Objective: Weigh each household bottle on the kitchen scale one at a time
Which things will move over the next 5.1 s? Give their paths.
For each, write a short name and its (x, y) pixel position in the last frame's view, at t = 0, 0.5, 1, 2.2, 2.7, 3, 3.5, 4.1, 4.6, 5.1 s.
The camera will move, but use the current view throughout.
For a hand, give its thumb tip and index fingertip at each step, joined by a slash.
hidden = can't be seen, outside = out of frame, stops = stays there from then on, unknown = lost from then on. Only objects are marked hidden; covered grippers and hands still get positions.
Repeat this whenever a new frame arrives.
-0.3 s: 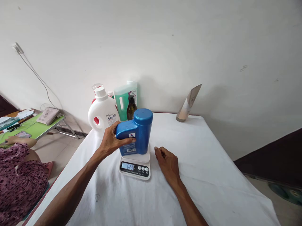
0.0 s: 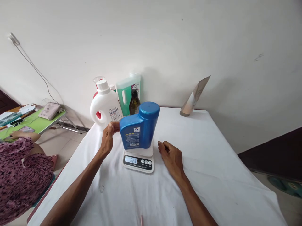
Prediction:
blue plastic oil bottle: (139, 128) (139, 128) (139, 128) (139, 128) (139, 128) (139, 128) (139, 128) (140, 129) (127, 127) (105, 131)
left hand: (110, 122)/(122, 127) (110, 133)/(117, 137) (113, 135)/(117, 139) (116, 136)/(118, 140) (116, 135)/(119, 140) (117, 136)/(119, 140) (118, 136)/(119, 141) (132, 140)/(123, 122) (125, 136)/(119, 126) (107, 136)/(100, 133)

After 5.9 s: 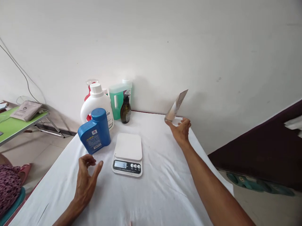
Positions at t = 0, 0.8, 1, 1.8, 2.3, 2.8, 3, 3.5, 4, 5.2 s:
beige squeeze tube: (176, 107) (177, 112) (161, 115) (135, 125) (135, 124) (135, 124) (135, 124) (135, 124) (135, 124) (128, 130)
left hand: (101, 160)/(91, 158) (105, 162)/(103, 159) (105, 162)/(103, 159) (103, 162)/(102, 161) (107, 150)/(107, 156) (109, 151)/(106, 161) (109, 150)/(106, 161) (109, 151)/(106, 161) (109, 151)/(106, 161) (132, 152)/(124, 133)
right hand: (165, 121)/(179, 118) (159, 117)/(164, 118) (138, 128)/(143, 123) (123, 141)/(129, 134) (158, 145)/(149, 149) (151, 142)/(145, 151) (150, 141)/(145, 151) (150, 141)/(145, 151) (146, 143)/(146, 148) (122, 150)/(122, 140)

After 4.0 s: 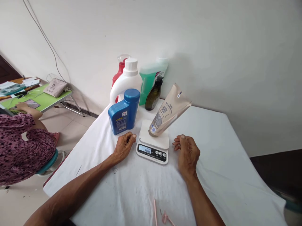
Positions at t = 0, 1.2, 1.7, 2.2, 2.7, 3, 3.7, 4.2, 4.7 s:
beige squeeze tube: (168, 111) (168, 116) (115, 131) (114, 127) (114, 128) (119, 121) stops
dark olive pump bottle: (153, 95) (153, 95) (153, 95) (153, 95) (153, 95) (153, 95) (152, 97) (172, 90) (166, 117)
left hand: (136, 134)/(131, 143) (166, 139)/(156, 119) (124, 147)/(114, 132) (126, 140)/(110, 130) (124, 142)/(108, 128) (124, 143)/(106, 124) (127, 140)/(115, 126) (127, 140)/(114, 124) (128, 139)/(112, 123)
right hand: (181, 133)/(176, 138) (163, 136)/(157, 126) (180, 142)/(170, 145) (185, 144)/(176, 150) (185, 144)/(178, 150) (163, 111)/(171, 106) (151, 86)/(155, 85) (168, 80)/(169, 81) (162, 107)/(163, 109)

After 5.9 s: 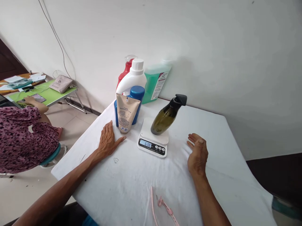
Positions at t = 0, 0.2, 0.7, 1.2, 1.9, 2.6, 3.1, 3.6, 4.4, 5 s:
blue plastic oil bottle: (134, 104) (134, 104) (134, 104) (134, 104) (134, 104) (134, 104) (134, 104) (134, 104) (134, 100) (146, 97)
dark olive pump bottle: (166, 116) (166, 116) (166, 116) (166, 116) (168, 115) (217, 96) (210, 97) (207, 93) stops
left hand: (124, 135)/(113, 122) (123, 139)/(120, 136) (130, 138)/(134, 137) (132, 139)/(135, 138) (133, 139)/(136, 139) (135, 140)/(137, 138) (136, 141)/(137, 138) (135, 142)/(136, 140) stops
right hand: (202, 139)/(190, 134) (198, 137)/(186, 134) (186, 130)/(176, 133) (182, 130)/(175, 133) (154, 120)/(169, 110) (204, 96)/(222, 95) (196, 98)/(215, 96) (190, 97)/(213, 94) (128, 107)/(131, 101) (141, 96)/(149, 90)

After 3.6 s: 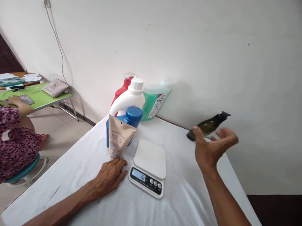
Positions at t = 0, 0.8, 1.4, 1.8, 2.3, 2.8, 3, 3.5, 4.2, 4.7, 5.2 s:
blue plastic oil bottle: (128, 121) (129, 120) (144, 121) (167, 142) (169, 144) stops
right hand: (190, 124)/(214, 124) (121, 129)/(126, 121) (138, 121)/(147, 113) (164, 139)/(177, 136) (183, 145)/(186, 140) (185, 165)/(176, 170) (184, 164)/(176, 170) (182, 164)/(176, 171) (181, 163)/(175, 171) (181, 163)/(175, 171) (183, 161)/(191, 147)

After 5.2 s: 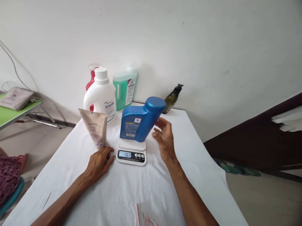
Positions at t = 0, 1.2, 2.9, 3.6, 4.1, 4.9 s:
blue plastic oil bottle: (140, 121) (196, 113) (189, 106) stops
beige squeeze tube: (95, 128) (95, 128) (95, 128) (101, 127) (84, 128) (135, 118)
left hand: (113, 156)/(114, 154) (114, 155)/(114, 153) (115, 157)/(116, 154) (103, 143)/(99, 132) (104, 139)/(99, 136) (141, 135)/(132, 124)
right hand: (152, 131)/(158, 120) (194, 108)/(206, 106) unknown

